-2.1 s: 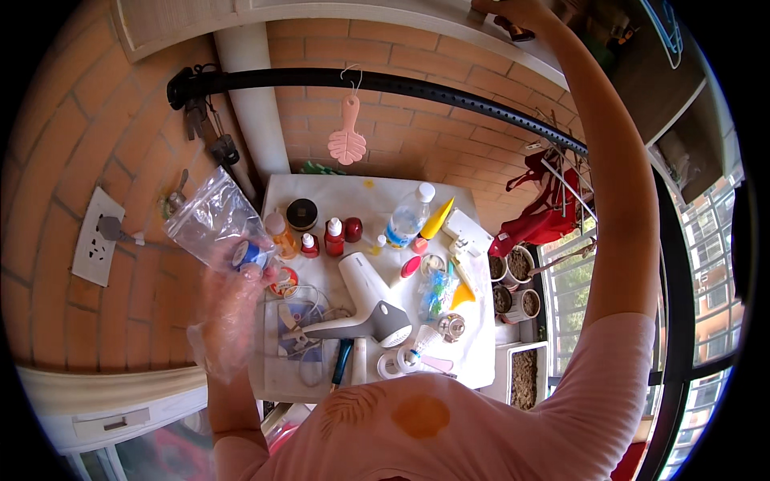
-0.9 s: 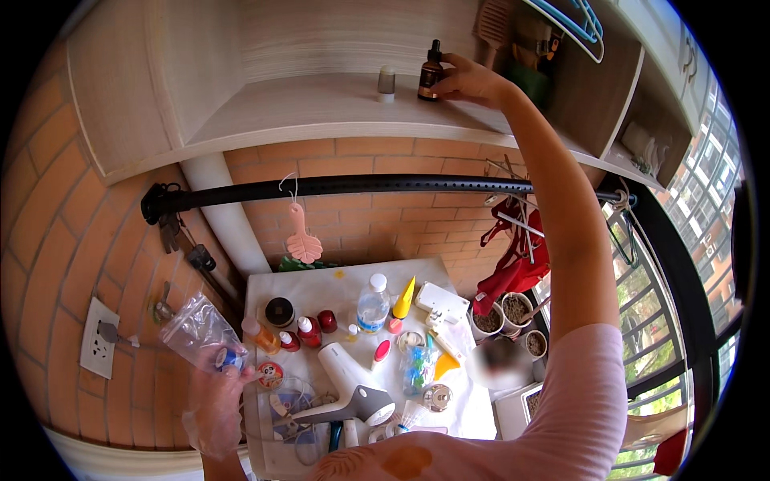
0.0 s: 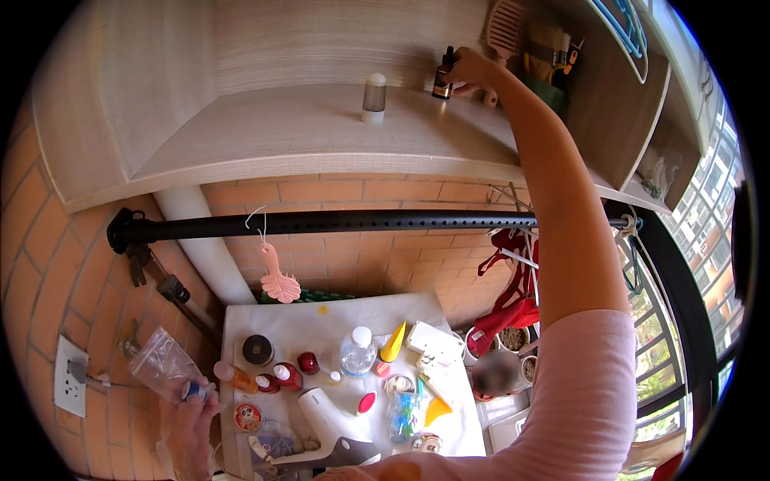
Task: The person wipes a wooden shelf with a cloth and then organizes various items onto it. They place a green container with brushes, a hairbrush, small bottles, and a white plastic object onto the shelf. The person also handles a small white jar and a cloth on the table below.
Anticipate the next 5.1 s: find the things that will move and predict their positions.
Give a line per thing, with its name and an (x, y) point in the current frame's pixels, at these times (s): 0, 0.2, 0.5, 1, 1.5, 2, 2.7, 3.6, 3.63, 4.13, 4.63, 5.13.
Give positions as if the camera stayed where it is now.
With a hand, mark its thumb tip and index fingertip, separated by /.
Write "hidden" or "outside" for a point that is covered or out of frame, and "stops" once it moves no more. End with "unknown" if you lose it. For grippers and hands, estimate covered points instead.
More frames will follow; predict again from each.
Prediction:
dark dropper bottle: (444, 76) (444, 73) (448, 72) (461, 77) (437, 70) stops
small translucent bottle with white base: (374, 97) (374, 97) (374, 97) (374, 97) (374, 97) (374, 97) hidden (456, 79) (458, 80) (453, 80) (449, 80) (445, 81)
clear plastic bag with small blue jar: (168, 367) (168, 368) (170, 373) (174, 373) (177, 380) (181, 384) (181, 388) (186, 381) (185, 380) (190, 320) (402, 103) (472, 70)
left hand: (192, 398)/(188, 379) (192, 397)/(187, 377) (200, 401)/(190, 377) (202, 400)/(186, 378) (218, 418)/(197, 388) (208, 415)/(196, 393) (212, 417)/(200, 396) (220, 412)/(199, 387) (218, 412)/(198, 388) (239, 369)/(225, 332) (311, 371)/(290, 319) (216, 399)/(208, 385)
right hand: (442, 80)/(442, 64) (437, 80)/(446, 65) (449, 89)/(453, 74) (467, 87)/(474, 88) (436, 80)/(446, 74) (379, 104)/(365, 80) (450, 94)/(458, 92) (448, 89)/(462, 67) (448, 89)/(461, 67) (444, 72)/(421, 66) (445, 114)/(427, 120) (496, 90)/(500, 88)

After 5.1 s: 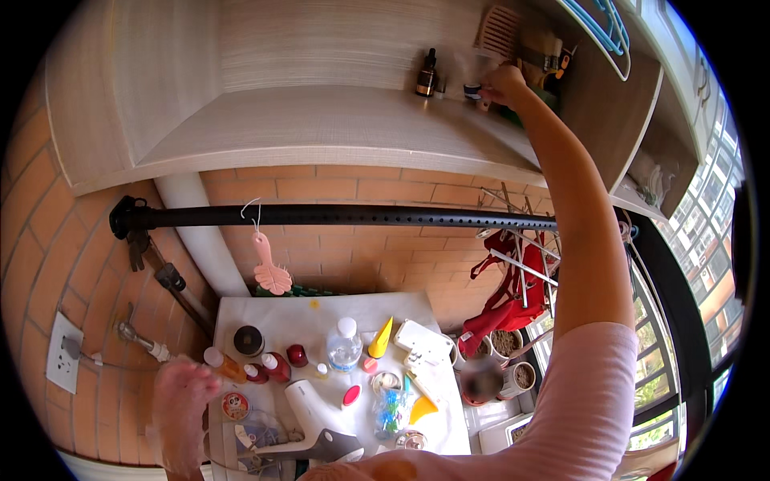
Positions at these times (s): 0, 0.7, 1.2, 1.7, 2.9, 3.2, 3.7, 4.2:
white plastic holder: (422, 344) (422, 344) (422, 344) (422, 344) (418, 335) (447, 338) (444, 446) outside
left hand: (205, 377)/(198, 363) (197, 390)/(194, 379) (198, 391)/(195, 380) (179, 417)/(175, 410) outside outside outside/(310, 452) outside/(408, 460)
right hand: (492, 95)/(496, 93) (479, 96)/(486, 102) (475, 96)/(470, 84) (501, 77)/(492, 78) (432, 349)/(439, 321) (460, 349)/(448, 347) (473, 444)/(489, 401) outside/(433, 474)

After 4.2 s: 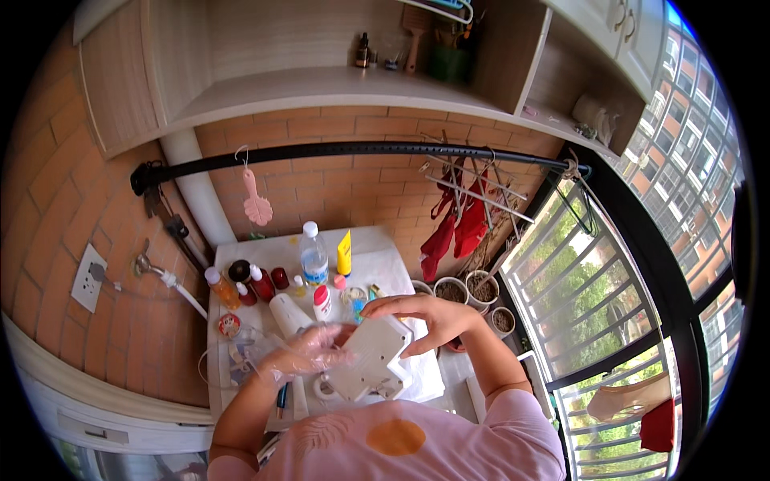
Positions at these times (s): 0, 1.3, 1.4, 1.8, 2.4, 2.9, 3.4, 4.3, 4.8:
white plastic holder: (373, 357) (493, 75) (486, 77) (483, 80) (483, 78) (481, 86) stops
left hand: (354, 359)/(363, 333) (265, 353)/(264, 345) (248, 362)/(246, 354) (232, 378)/(228, 370) (230, 380)/(227, 374) (225, 386)/(228, 381) (218, 406)/(222, 394) (211, 427)/(215, 420) (262, 384)/(259, 368)
right hand: (407, 354)/(370, 317) (496, 85)/(507, 97) (489, 85)/(500, 96) (484, 86)/(500, 94) (495, 87)/(506, 89) (488, 105)/(493, 113) (373, 273)/(373, 269) (315, 235)/(320, 220) (354, 282)/(353, 281)

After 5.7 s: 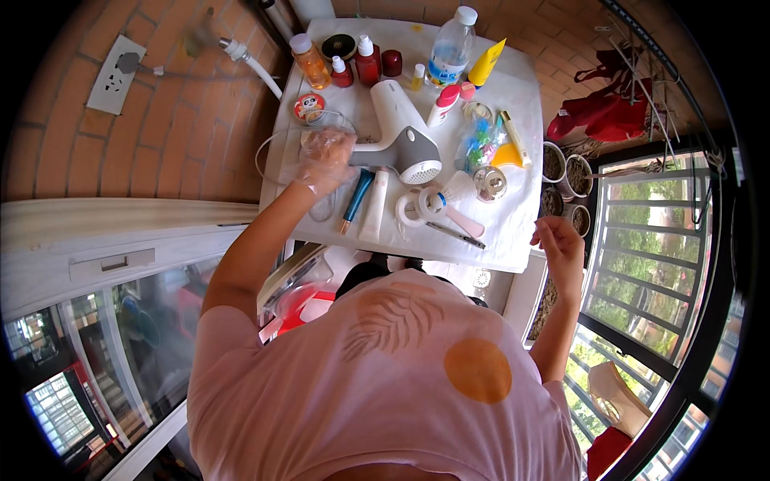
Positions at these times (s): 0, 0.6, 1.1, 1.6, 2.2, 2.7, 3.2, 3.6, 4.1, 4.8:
round shiny metallic jar: (488, 184) (488, 184) (488, 184) (488, 183) (536, 197) (572, 165) hidden hidden hidden hidden
left hand: (352, 166)/(354, 137) (358, 167)/(357, 136) (364, 172)/(358, 137) (360, 169)/(358, 138) (336, 164)/(330, 143) (346, 168)/(342, 150) (300, 141)/(293, 133) (275, 117)/(271, 115) (284, 109)/(281, 105) (291, 108)/(288, 104)
right hand: (541, 224)/(537, 224) (525, 237)/(524, 234) (510, 233)/(508, 230) (479, 203)/(505, 167) (507, 229)/(554, 176) (540, 221)/(574, 130) unknown

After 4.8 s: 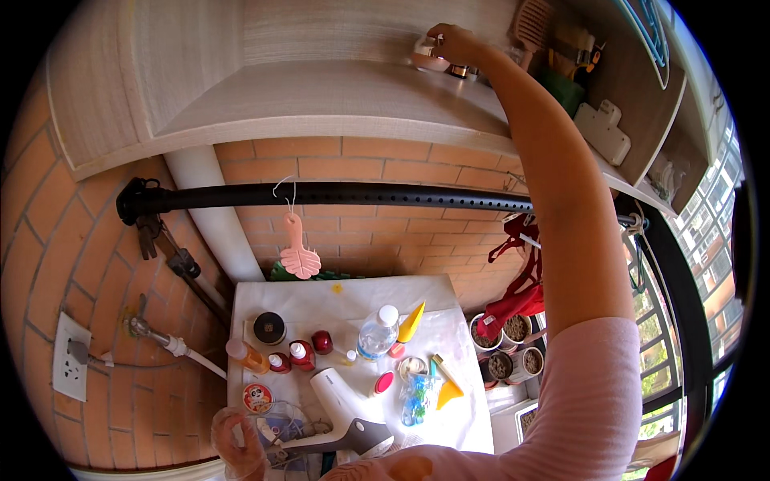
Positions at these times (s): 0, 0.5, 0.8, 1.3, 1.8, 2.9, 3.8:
left hand: (248, 421)/(244, 418) (243, 425)/(241, 422) (233, 442)/(229, 438) outside/(230, 478) outside/(274, 478) outside outside

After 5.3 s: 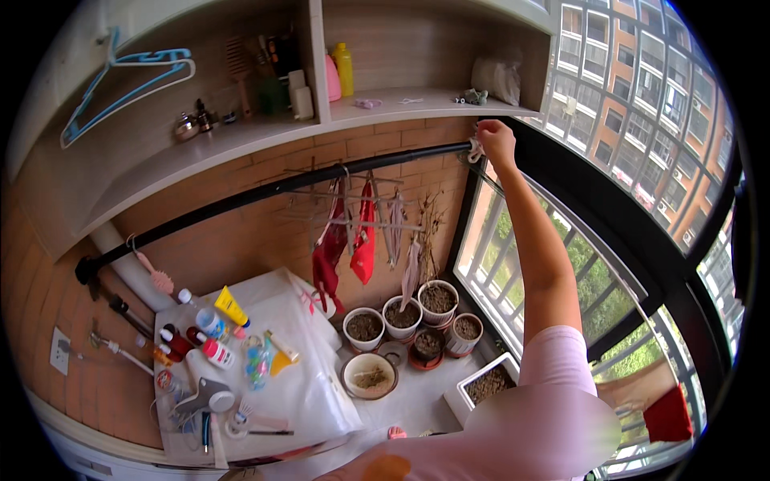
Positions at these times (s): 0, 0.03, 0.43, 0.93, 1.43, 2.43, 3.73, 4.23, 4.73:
white shuttlecock: (243, 411) (243, 411) (243, 411) (243, 411) (243, 411) (243, 411) (238, 404) (245, 420) (391, 390)
crumpled gray-green cloth: (476, 96) (476, 96) (476, 96) (476, 96) (440, 168) (325, 372) (303, 427) (262, 426) (407, 404)
small metal fitting: (460, 100) (460, 100) (453, 101) (392, 106) (327, 117) hidden hidden hidden hidden
left hand: (274, 416)/(272, 423) (276, 413)/(274, 419) (287, 402)/(286, 408) (287, 412)/(286, 417) (283, 417)/(281, 419) (310, 376)/(310, 367) (243, 419)/(229, 408) (249, 437)/(233, 421) (228, 451)/(222, 444)
right hand: (483, 129)/(479, 123) (483, 123)/(479, 118) (459, 100)/(456, 95) (350, 101)/(350, 101) (463, 85)/(464, 78) (335, 373)/(322, 355) (297, 419)/(288, 403) (251, 429)/(249, 414) (386, 390)/(402, 388)

